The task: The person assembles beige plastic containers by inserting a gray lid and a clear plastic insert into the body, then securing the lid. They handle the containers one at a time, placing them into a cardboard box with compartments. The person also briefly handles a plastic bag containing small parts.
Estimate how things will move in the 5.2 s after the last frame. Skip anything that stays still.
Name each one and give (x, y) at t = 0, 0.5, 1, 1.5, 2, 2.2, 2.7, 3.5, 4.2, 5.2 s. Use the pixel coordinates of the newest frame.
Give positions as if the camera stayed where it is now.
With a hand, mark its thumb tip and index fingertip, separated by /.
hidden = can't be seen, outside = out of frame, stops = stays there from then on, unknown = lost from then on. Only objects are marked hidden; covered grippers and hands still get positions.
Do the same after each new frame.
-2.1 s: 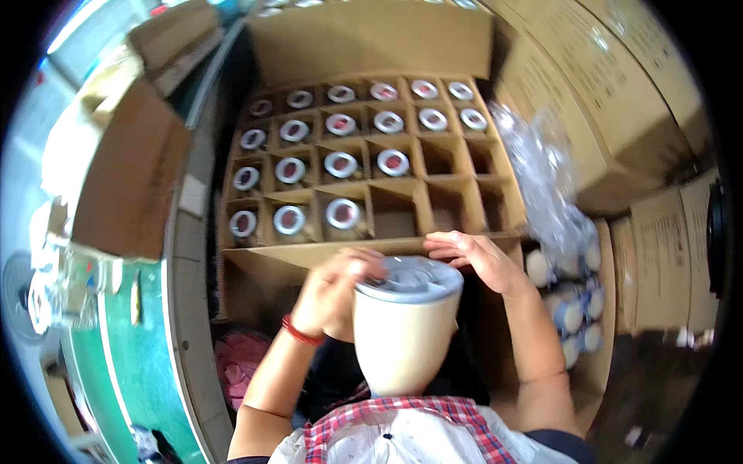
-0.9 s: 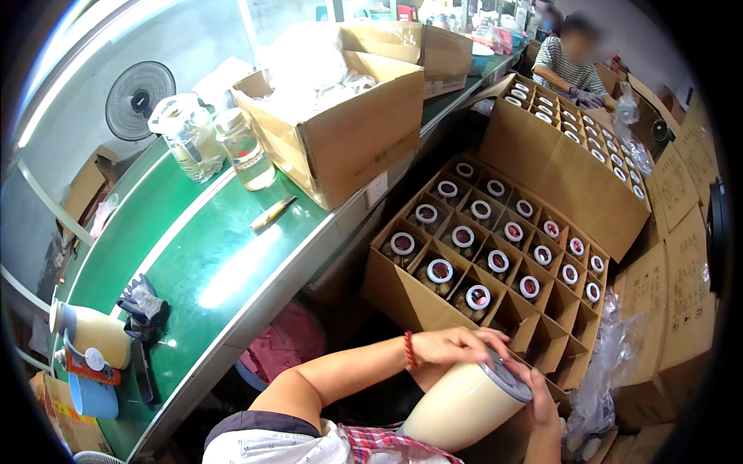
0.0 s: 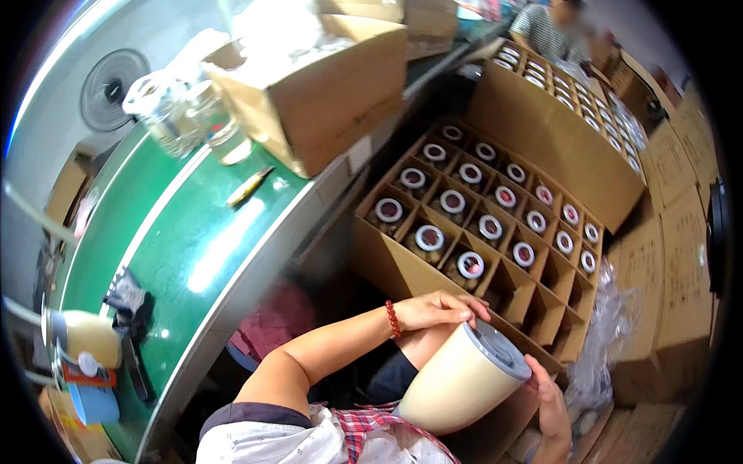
beige flask body: (459, 383) (479, 393) (501, 385) (474, 384) (473, 390) (471, 404) (433, 433) (476, 385) (476, 385) (432, 356)
gray round lid: (497, 349) (502, 358) (511, 356) (482, 352) (484, 361) (476, 367) (485, 414) (492, 340) hidden (459, 291)
clear plastic bag: hidden hidden hidden hidden hidden hidden hidden (604, 325) (555, 304) (426, 335)
left hand: (469, 316)/(472, 333) (501, 376)/(505, 371) (506, 357)/(512, 347) (463, 330)/(464, 346) (479, 354)/(480, 359) (470, 311)/(475, 337) (441, 355)/(436, 359) (461, 278)/(463, 274) (514, 287)/(516, 283) (362, 380)/(378, 374)
right hand: (551, 378)/(524, 359) (521, 312)/(479, 311) (531, 299)/(493, 304) (517, 342)/(495, 331) (491, 350)/(486, 347) (489, 371)/(496, 367) (491, 429)/(506, 422) (604, 312)/(602, 320) (534, 367)/(538, 362) (532, 455)/(552, 453)

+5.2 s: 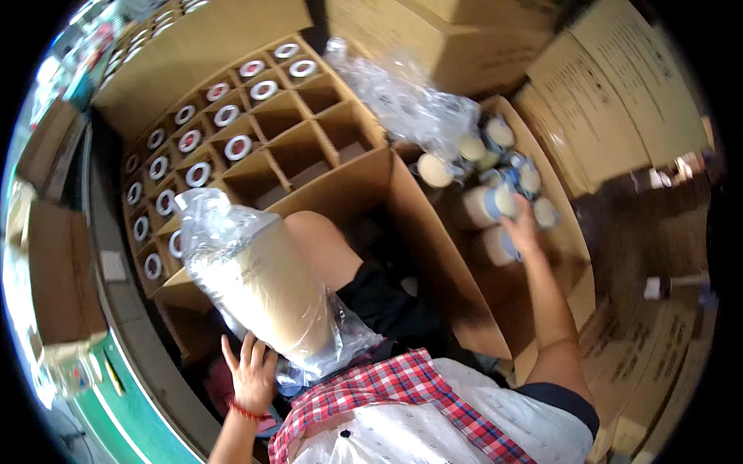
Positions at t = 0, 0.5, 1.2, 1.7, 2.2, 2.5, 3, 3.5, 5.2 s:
beige flask body: (276, 296) (98, 400) outside (95, 443) stops
clear plastic bag: (267, 284) (108, 368) (103, 462) (91, 438) stops
beige flask body: (500, 245) (466, 273) (273, 390) (265, 367) (241, 331) (279, 312) (293, 303) (277, 304) (275, 296)
gray round lid: hidden hidden hidden (249, 293) (220, 271) (267, 253) (259, 247) (251, 249) (166, 210)
left hand: (273, 368)/(274, 352) (136, 432)/(117, 413) (86, 438)/(92, 450) (210, 322)/(223, 301) unknown
right hand: (498, 219)/(512, 197) (270, 244)/(256, 187) (286, 179)/(285, 121) (328, 286)/(318, 240) (244, 262)/(254, 272) (282, 175)/(308, 224) (240, 194)/(227, 206) (245, 216)/(236, 212) (191, 208)/(168, 148)

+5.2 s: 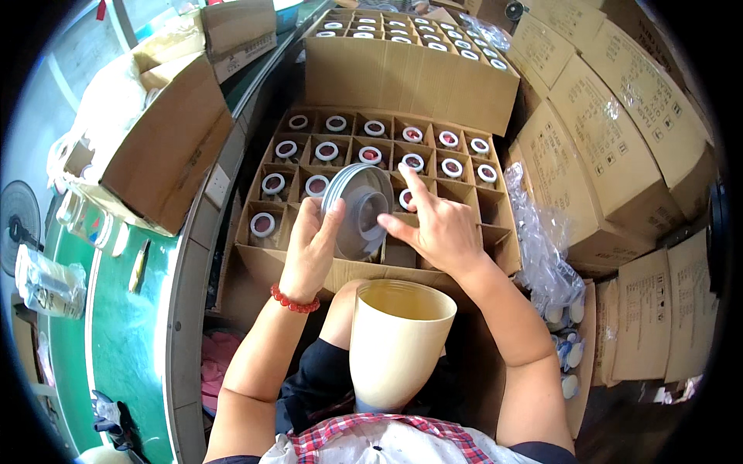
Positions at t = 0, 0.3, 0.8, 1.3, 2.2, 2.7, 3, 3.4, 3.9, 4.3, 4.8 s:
gray round lid: (358, 211) (346, 210) (282, 236) (298, 219) (313, 230) (252, 256) (277, 241) (386, 249) (404, 293) stops
silvered glass flask liner: hidden hidden (359, 241) (361, 215) (395, 268) (387, 309) (386, 310) (395, 303) hidden hidden hidden
left hand: (338, 202)/(343, 205) (312, 204)/(322, 203) (273, 248)/(282, 244) (319, 225)/(348, 219) (349, 241)/(363, 225) (265, 257)/(279, 247) (262, 264)/(269, 249) (338, 261)/(354, 239) (362, 289)/(375, 292) (344, 282)/(372, 284) (375, 302)/(387, 306)
right hand: (383, 230)/(403, 167) (379, 211)/(391, 181) (369, 255)/(368, 242) (388, 233)/(386, 221) (413, 269)/(395, 230) (401, 327)/(392, 297) (396, 324)/(408, 293) (445, 234)/(416, 231) (458, 307)/(440, 300) (446, 317)/(431, 307) (442, 266)/(404, 270)

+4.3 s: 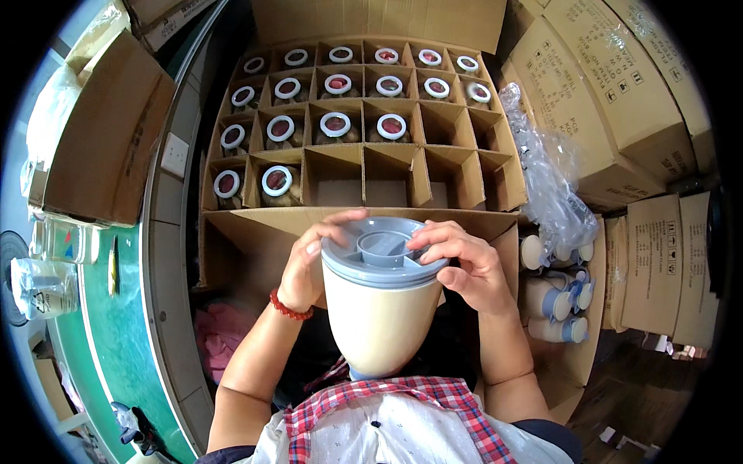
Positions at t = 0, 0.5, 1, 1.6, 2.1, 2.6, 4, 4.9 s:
beige flask body: (381, 322) (383, 319) (382, 317) (391, 318) (403, 321) (390, 322) (411, 330) (397, 341)
gray round lid: (384, 248) (390, 250) (390, 241) (400, 246) (415, 249) (401, 251) (420, 258) (422, 275)
left hand: (314, 241)/(351, 237) (350, 267)/(369, 267) (320, 259)/(360, 221) (341, 254)/(366, 246) (389, 271)/(399, 218) (333, 229)/(359, 228) (411, 287)/(410, 281) (396, 306)/(400, 300)
right hand: (445, 277)/(426, 262) (436, 207)/(391, 214) (447, 192)/(381, 201) (471, 254)/(416, 244) (446, 168)/(392, 178) (468, 195)/(426, 195) (397, 184)/(357, 217) (421, 211)/(374, 240)

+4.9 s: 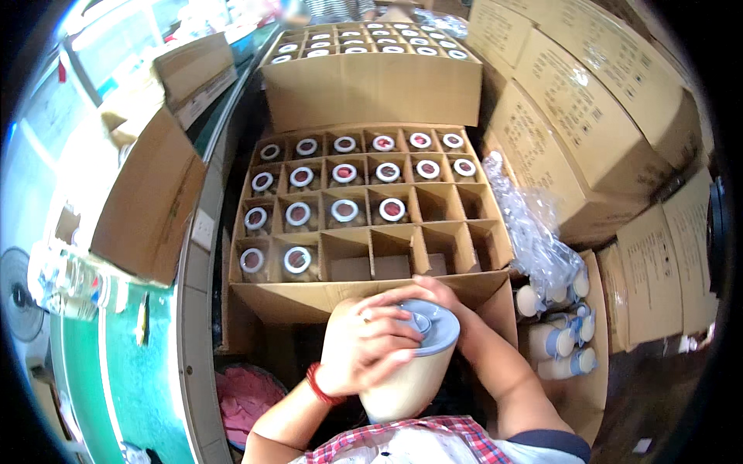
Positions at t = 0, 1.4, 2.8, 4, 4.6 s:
beige flask body: (406, 380) (401, 383) (387, 441) (441, 370) (441, 370)
gray round lid: (420, 326) (429, 328) (436, 393) (355, 302) (355, 302)
left hand: (402, 351)/(405, 346) (400, 350)/(406, 346) (396, 344)/(417, 333) (309, 359)/(315, 371) (417, 196)/(403, 174)
right hand: (415, 278)/(380, 306) (433, 281)/(389, 306) (437, 420)/(426, 398) (568, 269)/(566, 243) (510, 207)/(496, 216)

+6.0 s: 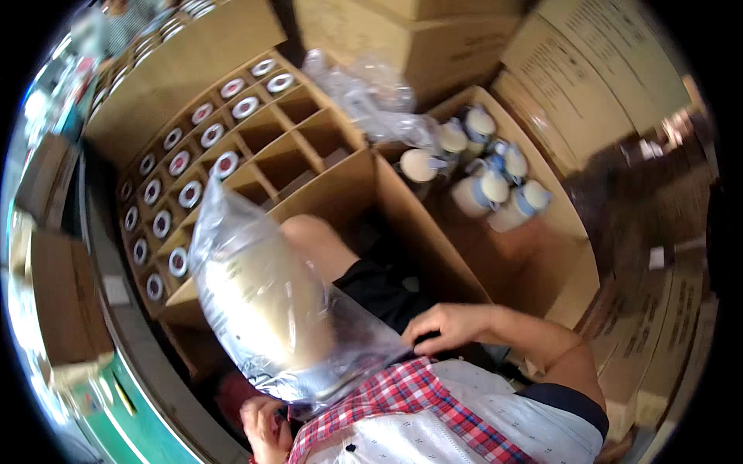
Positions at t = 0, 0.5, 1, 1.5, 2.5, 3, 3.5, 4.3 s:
beige flask body: (273, 307) (244, 286) hidden outside (104, 462) stops
clear plastic bag: (279, 307) (264, 296) hidden hidden (101, 463) stops
beige flask body: (472, 196) (475, 186) (458, 171) (415, 137) (285, 333) (263, 312) stops
gray round lid: hidden hidden hidden hidden (247, 279) (225, 261) (174, 237) (123, 274)
left hand: (287, 416)/(284, 402) (273, 368)/(267, 354) unknown
right hand: (422, 344)/(410, 338) (483, 184)/(489, 157) (430, 169)/(432, 139) (413, 145)/(412, 119) (261, 275)/(243, 263) (250, 162)/(239, 182) (207, 190)/(195, 194) (150, 217)/(146, 183)

